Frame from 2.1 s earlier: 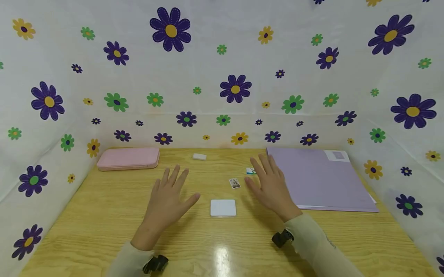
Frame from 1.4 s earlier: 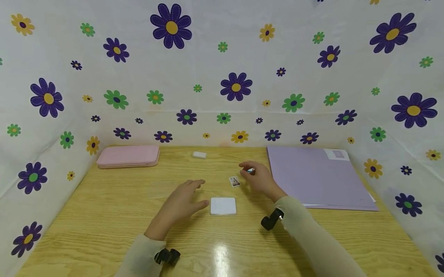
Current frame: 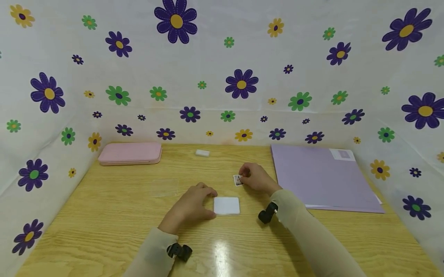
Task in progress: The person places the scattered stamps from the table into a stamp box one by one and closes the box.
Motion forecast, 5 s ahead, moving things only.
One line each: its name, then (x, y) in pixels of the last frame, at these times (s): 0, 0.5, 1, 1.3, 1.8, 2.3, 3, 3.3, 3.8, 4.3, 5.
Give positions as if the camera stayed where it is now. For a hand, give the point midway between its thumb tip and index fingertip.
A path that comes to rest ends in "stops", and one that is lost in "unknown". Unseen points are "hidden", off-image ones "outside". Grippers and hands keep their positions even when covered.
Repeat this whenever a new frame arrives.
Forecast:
brown picture stamp: (238, 180) (239, 178) (235, 180) (229, 188) (220, 200) (219, 203) stops
right hand: (241, 176) (242, 175) (239, 176) (233, 183) (225, 194) (222, 198) (222, 198) (222, 199) (222, 198) (226, 185) (244, 165)

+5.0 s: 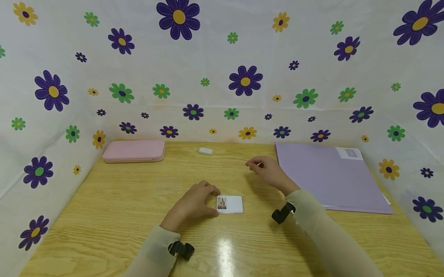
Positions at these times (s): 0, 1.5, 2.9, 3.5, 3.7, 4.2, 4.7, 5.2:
white and teal panda stamp: hidden (259, 167) (253, 169) (245, 178) (242, 184) (237, 197) (235, 202) (234, 203)
right hand: (247, 164) (262, 164) (255, 166) (248, 173) (245, 179) (241, 192) (239, 197) (238, 198)

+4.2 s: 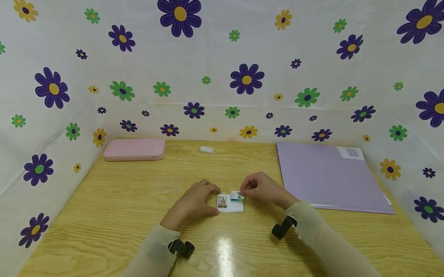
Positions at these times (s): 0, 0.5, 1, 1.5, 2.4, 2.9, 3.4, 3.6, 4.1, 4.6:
left hand: (222, 201) (222, 201) (221, 200) (221, 200) (220, 197) (212, 189) (195, 183) (187, 183) (170, 180) (164, 180)
right hand: (241, 191) (239, 196) (239, 197) (238, 197) (233, 184) (222, 180) (208, 177) (201, 176) (187, 179) (180, 179)

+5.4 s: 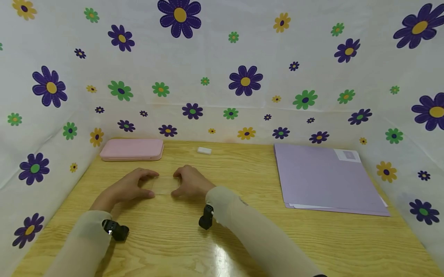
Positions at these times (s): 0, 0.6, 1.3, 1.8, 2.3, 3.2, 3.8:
clear plastic box lid: (164, 185) (165, 183) (179, 185) (199, 192) (215, 191) (228, 202) (228, 204)
left hand: (161, 182) (160, 180) (173, 183) (191, 189) (208, 189) (220, 200) (222, 202)
right hand: (176, 184) (177, 180) (192, 182) (209, 190) (227, 190) (235, 200) (237, 202)

